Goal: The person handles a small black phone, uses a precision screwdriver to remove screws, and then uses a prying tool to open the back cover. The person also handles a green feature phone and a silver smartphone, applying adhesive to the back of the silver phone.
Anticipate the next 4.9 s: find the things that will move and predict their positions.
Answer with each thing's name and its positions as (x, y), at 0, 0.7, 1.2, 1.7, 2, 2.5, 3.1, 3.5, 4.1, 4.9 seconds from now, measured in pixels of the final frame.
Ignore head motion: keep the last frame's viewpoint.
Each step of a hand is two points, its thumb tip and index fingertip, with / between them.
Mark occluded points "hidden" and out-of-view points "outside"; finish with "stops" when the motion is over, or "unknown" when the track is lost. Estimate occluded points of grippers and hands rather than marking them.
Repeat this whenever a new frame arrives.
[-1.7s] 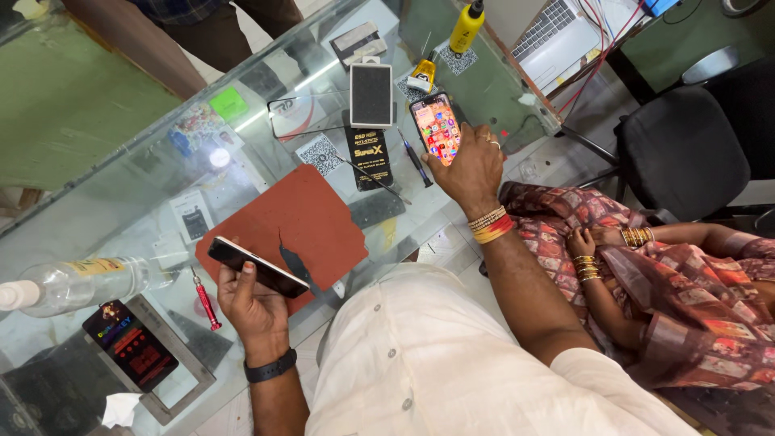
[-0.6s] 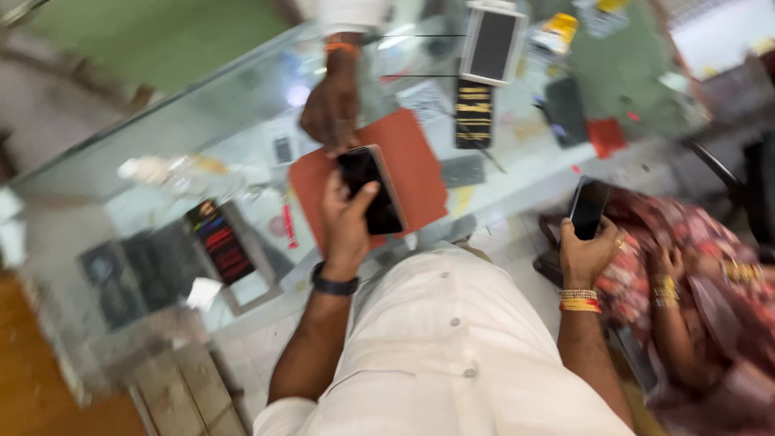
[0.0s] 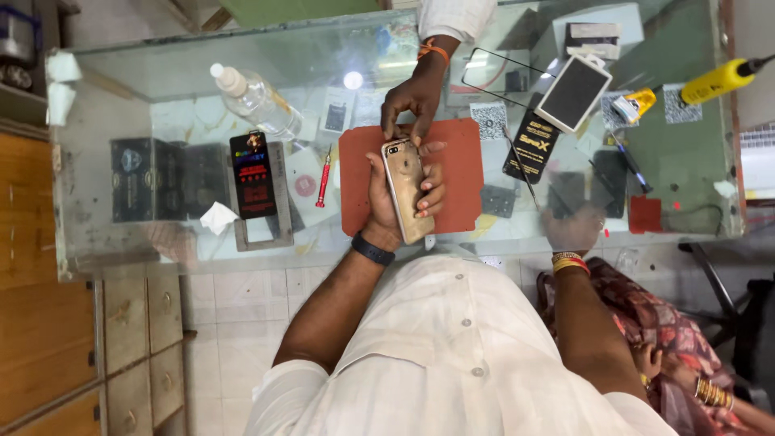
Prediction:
gold-silver smartphone: (408, 190) (392, 181) (404, 193) (404, 197) (406, 197) (406, 195) (412, 195) (398, 195) (323, 223) (370, 230)
blue and black precision screwdriver: (631, 165) (631, 165) (637, 130) hidden hidden hidden hidden hidden hidden hidden
red-brown rubber mat: (411, 177) (411, 177) (411, 177) (411, 177) (411, 177) (411, 177) (411, 177) (411, 177) (411, 177) (459, 181)
left hand: (365, 153)/(443, 146) (349, 144)/(430, 141) (364, 150)/(450, 148) (364, 151)/(454, 154) (367, 150)/(451, 156) (370, 151)/(433, 152) (378, 152)/(435, 152) (363, 155)/(418, 149) (299, 188)/(339, 177) (337, 194)/(380, 186)
right hand: (540, 191)/(596, 179) (689, 234)/(694, 247) (672, 138)/(674, 119) unknown

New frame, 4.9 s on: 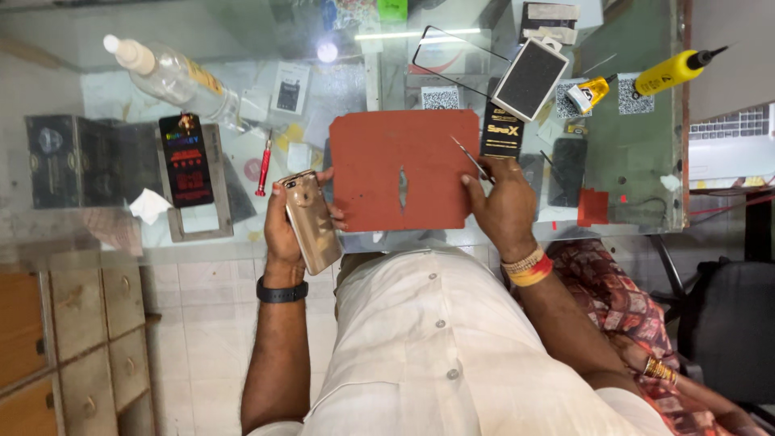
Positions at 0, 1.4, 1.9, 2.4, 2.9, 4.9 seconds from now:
gold-silver smartphone: (310, 222) (317, 204) (374, 192) (418, 182) (415, 176) (411, 181)
red-brown rubber mat: (404, 170) (436, 181) (441, 179) (451, 175) stops
thin metal tweezers: (472, 160) (520, 138) (522, 119) (531, 127) stops
left hand: (271, 184)/(321, 174) (275, 163)/(341, 160) (339, 148)/(396, 140) (368, 144)/(429, 123) (365, 153)/(422, 129) (357, 152)/(416, 129)
right hand: (463, 178)/(480, 162) (537, 158)/(538, 154) (497, 145)/(511, 129) (418, 256)/(440, 229) (395, 255)/(416, 226) unknown

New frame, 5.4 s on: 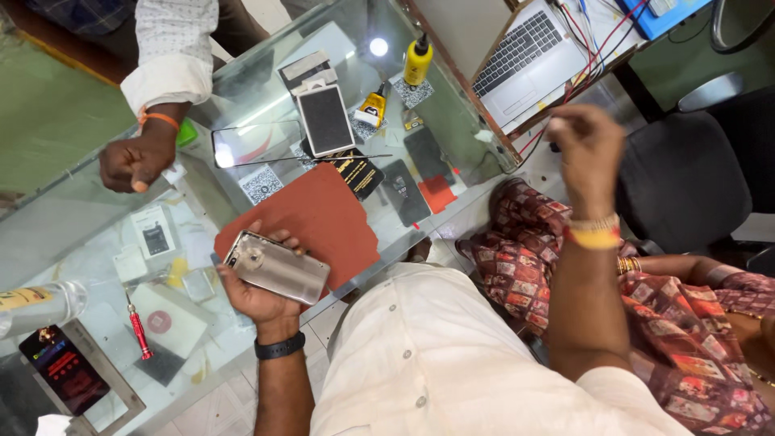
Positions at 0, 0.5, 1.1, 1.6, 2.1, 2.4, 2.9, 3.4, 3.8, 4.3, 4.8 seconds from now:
gold-silver smartphone: (277, 268) (379, 199) (402, 175) (417, 177) (384, 193) (401, 196) (398, 201) (406, 197) (404, 199) (412, 197) (421, 190)
left hand: (217, 268)/(259, 223) (413, 196)/(408, 146) (403, 189)/(399, 156) (420, 180)/(414, 149) (394, 195)/(380, 179) (411, 198)/(395, 181) (410, 204)/(394, 188) (418, 202)/(402, 184) (415, 203)/(399, 185) (423, 199)/(409, 184) (432, 193)/(416, 179)
right hand: (560, 120)/(562, 113) (414, 215)/(414, 187) (441, 192)/(447, 178) (449, 191)/(455, 176) (528, 96)/(518, 94) (503, 126)/(480, 105) (505, 129)/(493, 118) (502, 133)/(492, 130) (497, 129)/(488, 124) (502, 114)/(502, 113) (527, 114)/(518, 111)

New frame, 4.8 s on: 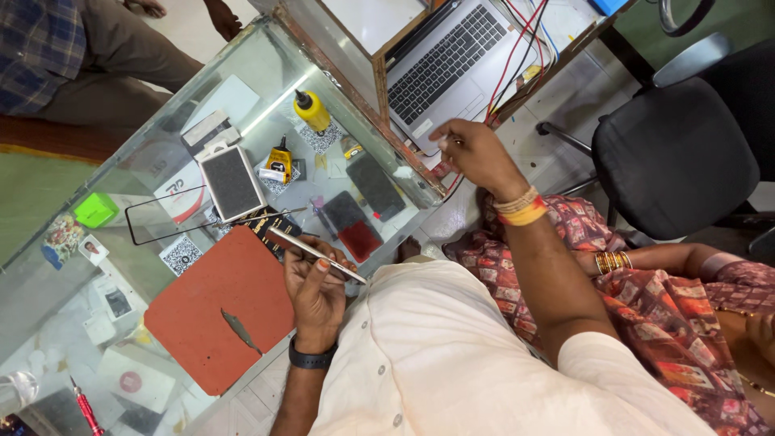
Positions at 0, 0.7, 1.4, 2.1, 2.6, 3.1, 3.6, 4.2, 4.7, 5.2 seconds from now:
gold-silver smartphone: (317, 256) (343, 209) (342, 206) (348, 203) (349, 204) (349, 202) (349, 201) (303, 220) (204, 308) (164, 337)
left hand: (326, 259)/(315, 241) (356, 209)/(339, 196) (357, 207)/(339, 190) (370, 201)/(346, 185) (374, 204)/(348, 186) (367, 205)/(346, 190) (369, 203)/(346, 190) (317, 221)/(293, 204) (219, 303)/(193, 296) (179, 335)/(155, 322)
right hand: (440, 145)/(433, 141) (403, 193)/(401, 182) (393, 204)/(387, 194) (393, 213)/(395, 203) (394, 214)/(403, 203) (399, 204)/(404, 196) (398, 208)/(413, 191) (413, 179)/(412, 170) (282, 276)/(282, 274) (220, 333)/(226, 333)

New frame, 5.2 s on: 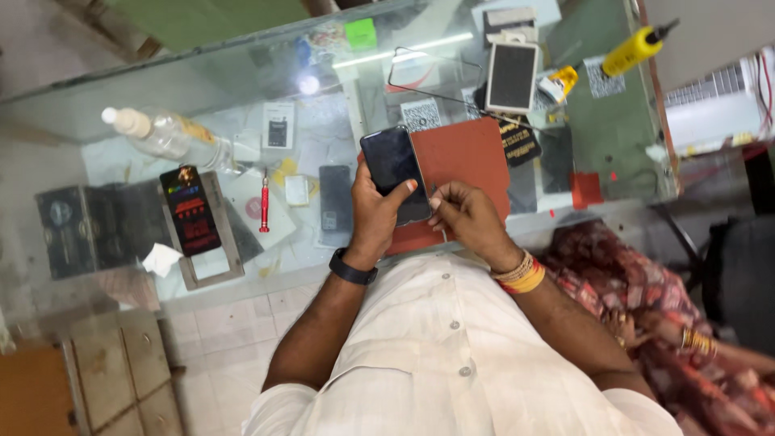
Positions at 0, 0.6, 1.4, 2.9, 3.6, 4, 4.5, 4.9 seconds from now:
gold-silver smartphone: (397, 176) (409, 157) (408, 155) (372, 153) (378, 158) (427, 212) (418, 173) (399, 170)
small SIM card tray: hidden (443, 189) (442, 191) (472, 161) stops
left hand: (414, 181)/(395, 159) (424, 165)/(408, 143) (423, 162)/(408, 144) (357, 138)/(395, 115) (356, 143)/(409, 125) (444, 187)/(459, 194) (403, 160)/(398, 137) (390, 143)/(394, 128)
right hand: (435, 201)/(434, 204) (448, 183)/(439, 180) (446, 184)/(436, 182) (458, 177)/(460, 176) (441, 191)/(442, 190) (446, 187)/(448, 169) (446, 183)/(452, 171) (615, 53)/(688, 34)

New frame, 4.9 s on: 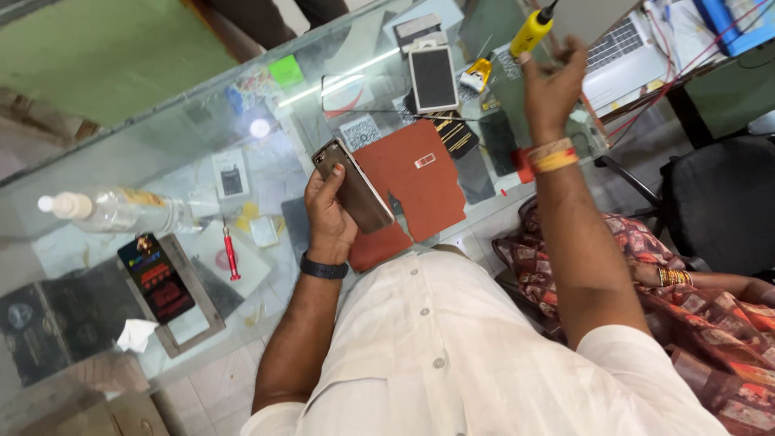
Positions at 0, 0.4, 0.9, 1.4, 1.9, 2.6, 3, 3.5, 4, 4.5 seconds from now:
gold-silver smartphone: (354, 187) (348, 202) (355, 179) (355, 185) (365, 197) (378, 212) (379, 206) (366, 188) (350, 177) (355, 179)
yellow bottle with black nozzle: (532, 31) (534, 26) (508, 82) (434, 181) (526, 89) (516, 76) stops
left hand: (338, 163)/(339, 148) (282, 182)/(335, 147) (304, 164)/(340, 135) (302, 177)/(348, 141) (315, 165)/(356, 157) (367, 170)/(382, 161) (372, 179)/(385, 153) (324, 162)/(362, 150) (356, 176)/(332, 146) (363, 177)/(336, 147)
right hand: (517, 37)/(572, 8) (497, 15)/outside (480, 93)/(496, 73) (422, 196)/(434, 166) (506, 86)/(537, 65) (443, 140)/(455, 119) (397, 176)/(390, 169) (406, 185)/(397, 174) (392, 202)/(385, 193) (394, 203)/(393, 201)

